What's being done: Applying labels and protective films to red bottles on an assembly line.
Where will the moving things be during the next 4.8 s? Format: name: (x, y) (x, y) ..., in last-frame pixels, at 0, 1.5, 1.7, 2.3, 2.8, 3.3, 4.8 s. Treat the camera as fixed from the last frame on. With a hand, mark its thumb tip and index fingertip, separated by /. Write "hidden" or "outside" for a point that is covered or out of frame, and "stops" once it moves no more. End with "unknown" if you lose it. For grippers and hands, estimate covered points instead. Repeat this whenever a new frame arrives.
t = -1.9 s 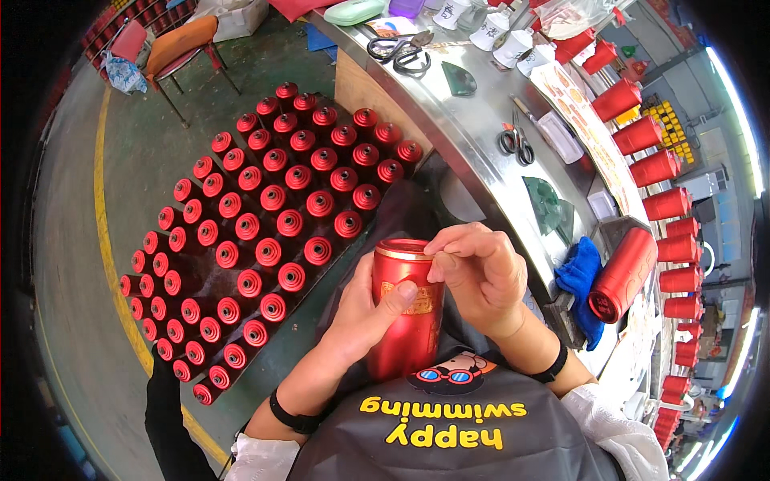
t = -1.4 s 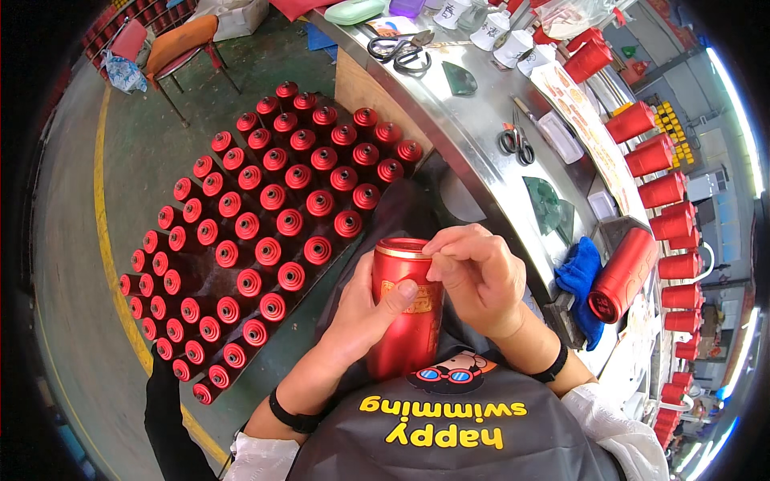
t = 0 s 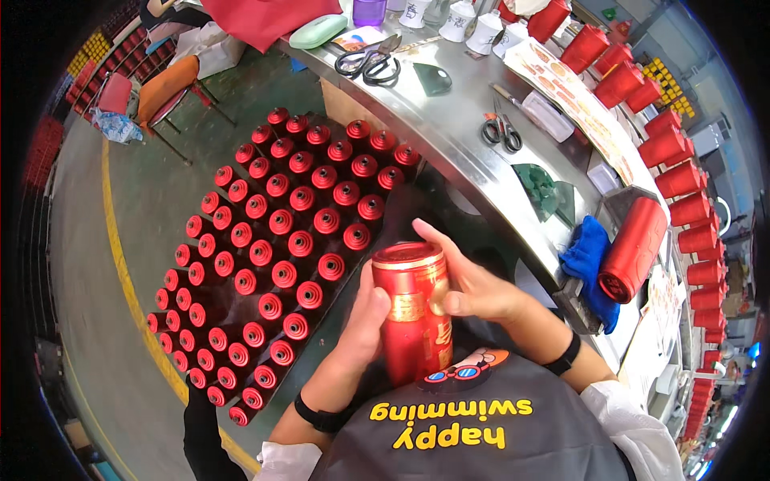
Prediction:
red bottle with gold labels: (414, 314) (408, 326) (414, 328) (406, 324) (402, 327) (405, 328) (400, 322)
small white cloth wad: hidden (362, 277) (381, 268) (353, 283) (353, 286) (371, 281) (335, 276)
left hand: (380, 292)/(401, 257) (372, 295)/(379, 274) (385, 293)/(397, 272) (355, 296)/(354, 280) (355, 298)/(356, 283) (367, 301)/(375, 284) (343, 292)/(334, 266)
right hand: (451, 297)/(419, 219) (395, 313)/(395, 243) (391, 315)/(393, 245) (401, 318)/(394, 243) (383, 328)/(397, 238) (378, 327)/(401, 237) (416, 309)/(387, 237)

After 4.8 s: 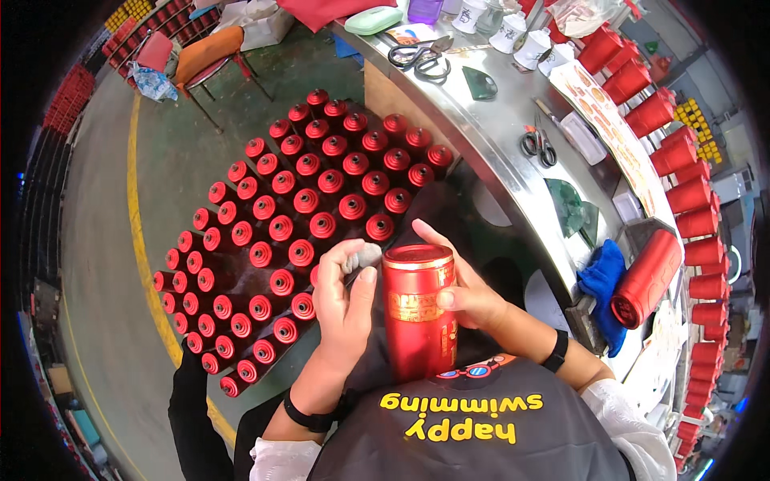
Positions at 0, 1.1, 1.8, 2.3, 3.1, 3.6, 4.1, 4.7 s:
red bottle with gold labels: (420, 311) (424, 310) (430, 307) (433, 305) (432, 307) (435, 311) (435, 309) (427, 308)
left hand: (369, 272)/(364, 245) (421, 291)/(399, 251) (432, 304)/(395, 247) (436, 305)/(394, 245) (435, 305)/(410, 252) (440, 309)/(414, 255) (435, 305)/(414, 255) (409, 288)/(428, 264)
right hand: (440, 298)/(417, 227) (460, 281)/(424, 230) (463, 277)/(426, 229) (473, 275)/(426, 228) (471, 274)/(427, 229) (460, 260)/(429, 246) (471, 265)/(436, 231) (475, 241)/(471, 210)

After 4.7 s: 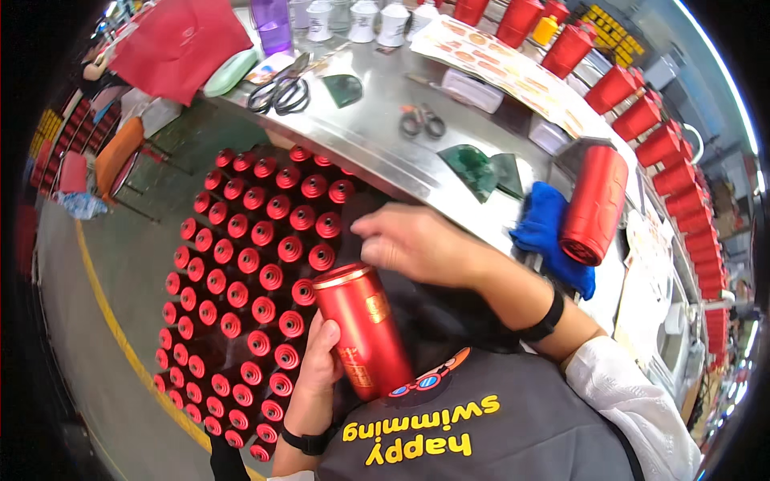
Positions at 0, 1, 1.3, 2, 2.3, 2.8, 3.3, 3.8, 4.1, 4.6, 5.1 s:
red bottle with gold labels: (362, 331) (352, 323) (349, 320) (349, 326) (348, 324) (350, 325) (351, 326) (351, 326) (352, 326) (354, 327) hidden
thin toothpick-like stick: hidden hidden (384, 201) (358, 264) (353, 256) (364, 250) stops
right hand: (376, 252)/(367, 221) (416, 132)/(415, 130) (389, 205)/(371, 181) (375, 251)/(379, 242) (373, 241)/(379, 232) (373, 248)/(376, 240) (371, 246)/(378, 241) (371, 247)/(378, 241) (372, 248)/(377, 241) (368, 260)/(372, 253) (375, 254)/(380, 248)

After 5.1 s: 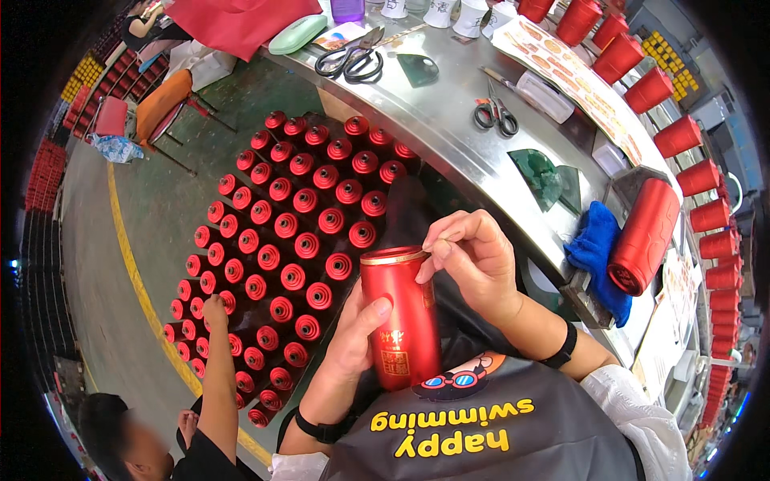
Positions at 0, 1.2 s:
right hand: (439, 247)/(446, 242) (494, 184)/(493, 170)

